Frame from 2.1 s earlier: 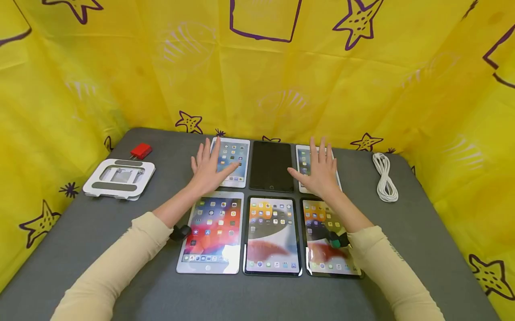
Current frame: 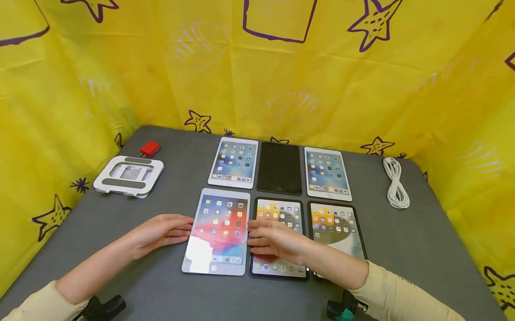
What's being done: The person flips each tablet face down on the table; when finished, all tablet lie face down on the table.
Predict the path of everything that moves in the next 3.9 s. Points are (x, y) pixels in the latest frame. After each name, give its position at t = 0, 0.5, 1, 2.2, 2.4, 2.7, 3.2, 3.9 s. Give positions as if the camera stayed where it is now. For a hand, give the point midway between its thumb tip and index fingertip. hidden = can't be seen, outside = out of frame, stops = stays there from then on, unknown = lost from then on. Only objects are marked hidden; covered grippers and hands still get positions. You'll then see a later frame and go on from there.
gold-backed tablet with white bezel: (218, 229) (212, 225) (213, 223) (227, 222) (228, 221) (232, 221) (231, 224) (224, 222)
left hand: (187, 223) (188, 212) (200, 201) (229, 202) (227, 208) (230, 251) (238, 258) (235, 265)
right hand: (245, 231) (237, 231) (227, 230) (226, 175) (227, 175) (230, 176) (236, 177) (243, 191)

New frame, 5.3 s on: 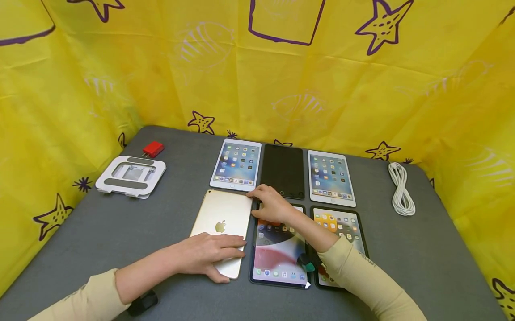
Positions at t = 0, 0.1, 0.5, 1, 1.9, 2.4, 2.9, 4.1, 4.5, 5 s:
silver-backed tablet with black bezel: (280, 242) (280, 242) (280, 242) (280, 242) (280, 242) (280, 242) (280, 242) (278, 238) (274, 234) (272, 230)
left hand: (233, 271) (233, 271) (233, 271) (241, 257) (255, 217) (251, 227) (248, 225) (249, 221) (252, 216) (258, 213)
right hand: (246, 205) (246, 205) (246, 205) (253, 199) (305, 218) (313, 234) (311, 237) (306, 237) (296, 235) (287, 235)

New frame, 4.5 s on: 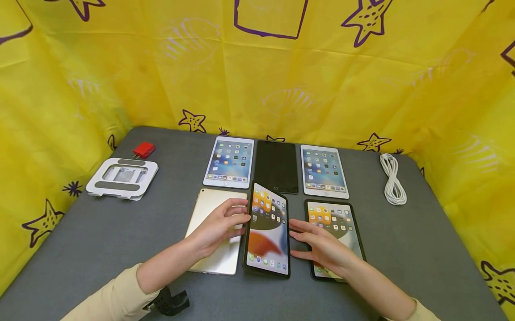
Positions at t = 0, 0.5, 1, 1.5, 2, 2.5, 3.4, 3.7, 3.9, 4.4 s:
silver-backed tablet with black bezel: (268, 229) (266, 226) (264, 225) (266, 226) (270, 225) (272, 225) (279, 228) (283, 228) (284, 229) (280, 233)
left hand: (246, 212) (251, 209) (260, 208) (263, 209) (267, 210) (272, 229) (290, 266) (295, 266) (298, 269) (299, 275)
right hand: (290, 229) (281, 230) (270, 232) (272, 205) (265, 180) (267, 181) (281, 183) (289, 184) (294, 187) (298, 200)

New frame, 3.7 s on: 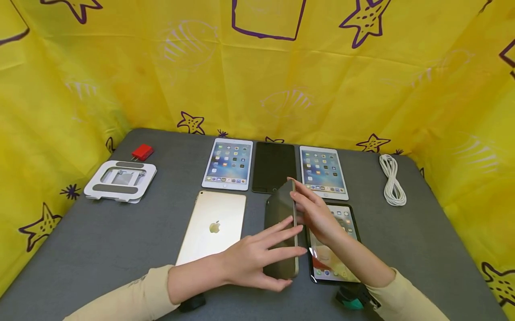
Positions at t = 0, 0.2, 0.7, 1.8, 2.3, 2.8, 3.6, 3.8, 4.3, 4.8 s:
silver-backed tablet with black bezel: (282, 230) (283, 231) (279, 235) (275, 238) stops
left hand: (294, 269) (297, 271) (299, 277) (253, 256) (252, 254) (252, 255) (260, 253) (276, 249) (307, 237) (305, 235)
right hand: (288, 186) (293, 189) (297, 201) (298, 214) (298, 214) (295, 220) (300, 220) (310, 216) (352, 221) (360, 230)

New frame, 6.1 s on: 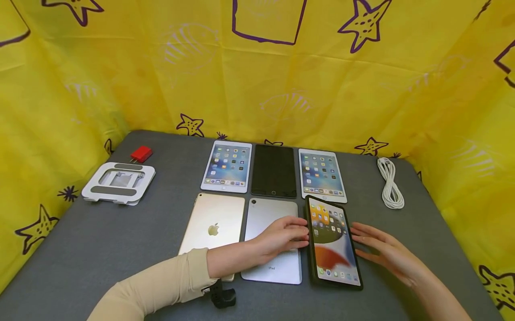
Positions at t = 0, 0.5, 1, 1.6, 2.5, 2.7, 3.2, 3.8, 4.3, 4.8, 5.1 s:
gray-backed tablet with black bezel: (332, 242) (325, 237) (319, 235) (325, 233) (329, 234) (329, 233) (332, 234) (338, 234) (343, 236) (340, 240) (341, 242)
left hand: (306, 230) (308, 225) (312, 220) (320, 219) (327, 220) (334, 230) (353, 282) (362, 280) (371, 284) (351, 278) (321, 268)
right hand: (356, 232) (342, 231) (331, 231) (320, 229) (317, 184) (319, 185) (325, 185) (341, 194) (351, 200) (357, 208) (357, 213)

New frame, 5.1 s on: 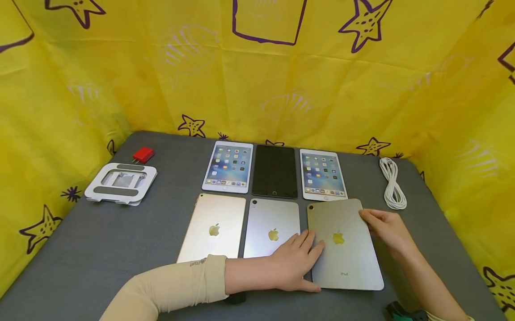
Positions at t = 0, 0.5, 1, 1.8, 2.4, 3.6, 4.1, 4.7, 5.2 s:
right hand: (358, 213) (355, 222) (354, 226) (344, 215) (274, 193) (244, 184) (242, 185) (237, 187) (233, 186)

